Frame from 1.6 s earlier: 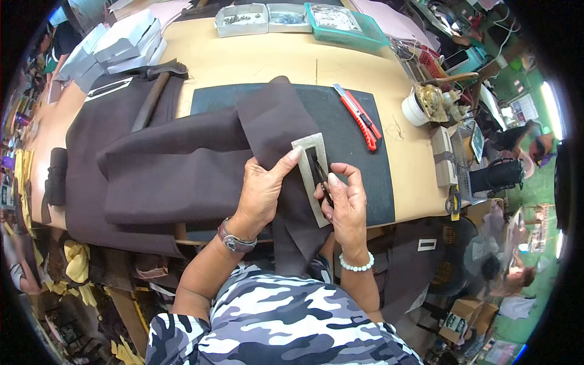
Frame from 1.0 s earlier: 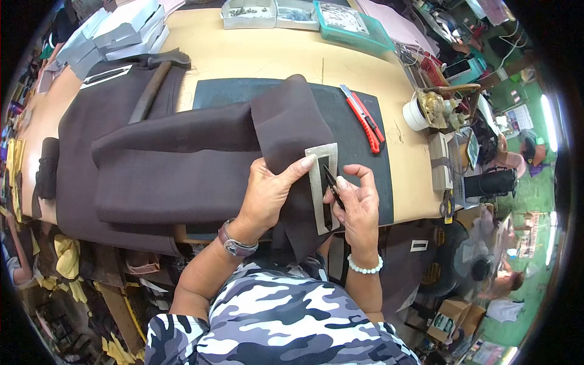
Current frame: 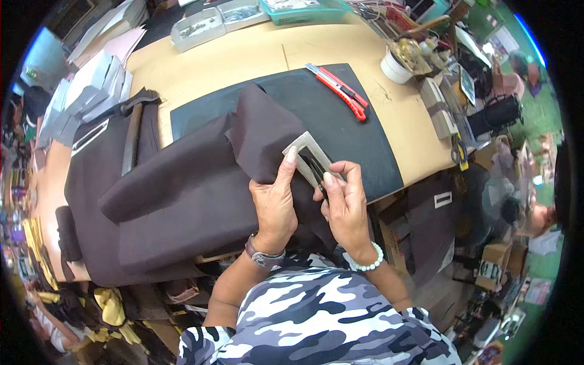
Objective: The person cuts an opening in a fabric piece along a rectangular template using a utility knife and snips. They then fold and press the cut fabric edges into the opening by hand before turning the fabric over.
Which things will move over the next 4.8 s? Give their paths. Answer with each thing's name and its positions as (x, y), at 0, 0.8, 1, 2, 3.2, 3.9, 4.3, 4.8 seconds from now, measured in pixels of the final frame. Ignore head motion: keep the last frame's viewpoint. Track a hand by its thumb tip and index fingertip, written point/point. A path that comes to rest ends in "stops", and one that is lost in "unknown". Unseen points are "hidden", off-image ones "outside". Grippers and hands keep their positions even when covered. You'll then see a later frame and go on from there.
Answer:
dark brown fabric piece with white rectangular template: (219, 182) (227, 171) (226, 180) (225, 181) (216, 185) (217, 190) (214, 190) (207, 196)
black thread snips: (319, 178) (320, 169) (360, 160) (365, 148) stops
left hand: (290, 153)/(285, 142) (298, 157)/(288, 140) (291, 151)/(280, 138) (290, 164)/(285, 149) (296, 179)/(298, 172) (271, 180)/(274, 176) (269, 183)/(272, 177) (260, 186)/(254, 172)
right hand: (326, 176)/(329, 169) (331, 166)/(334, 161) (357, 152)/(362, 145) (291, 143)/(296, 136) (322, 179)/(317, 153) (329, 174)/(329, 156) (288, 172)/(286, 136) (271, 170)/(266, 130)

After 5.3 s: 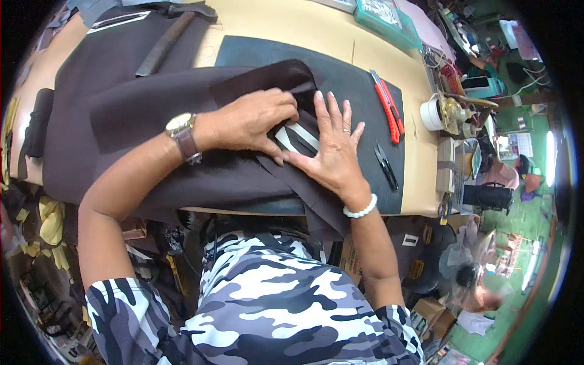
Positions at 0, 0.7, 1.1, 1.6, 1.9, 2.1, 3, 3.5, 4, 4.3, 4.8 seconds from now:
dark brown fabric piece with white rectangular template: (224, 151) (255, 120) (271, 111) (279, 100) (230, 23) (254, 22) (275, 57) outside (256, 99) (263, 109) (263, 110)
left hand: (276, 154)/(293, 120) (261, 203)/(252, 142) (288, 207)/(301, 141) (284, 133)/(262, 136) (163, 34)/(162, 32) outside outside unknown
right hand: (287, 155)/(318, 94) (394, 27)/(381, 31) (404, 32)/(395, 32) (418, 37)/(408, 37) (411, 7)/(401, 9) (419, 6)/(408, 6) outside unknown

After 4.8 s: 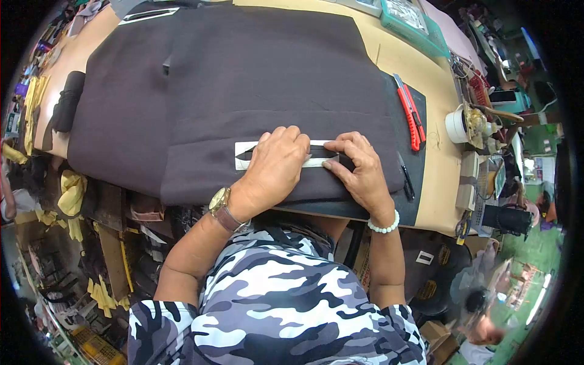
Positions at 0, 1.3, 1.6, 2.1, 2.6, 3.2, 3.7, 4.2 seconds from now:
dark brown fabric piece with white rectangular template: (278, 105) (275, 110) (277, 110) (279, 116) (275, 119) (273, 97) (130, 89) (115, 174)
left hand: (307, 154)/(302, 152) (261, 170)/(256, 163) (244, 169)/(237, 155) (244, 169)/(237, 154) (244, 170)/(236, 153) (200, 137)/(202, 121) (48, 74)/(43, 69) (59, 266)/(56, 262)
right hand: (328, 164)/(330, 146) (312, 156)/(328, 116) (314, 156)/(332, 115) (297, 159)/(311, 118) (274, 158)/(285, 116) (267, 125)/(268, 94) (283, 63)/(278, 54) (156, 319)/(150, 298)

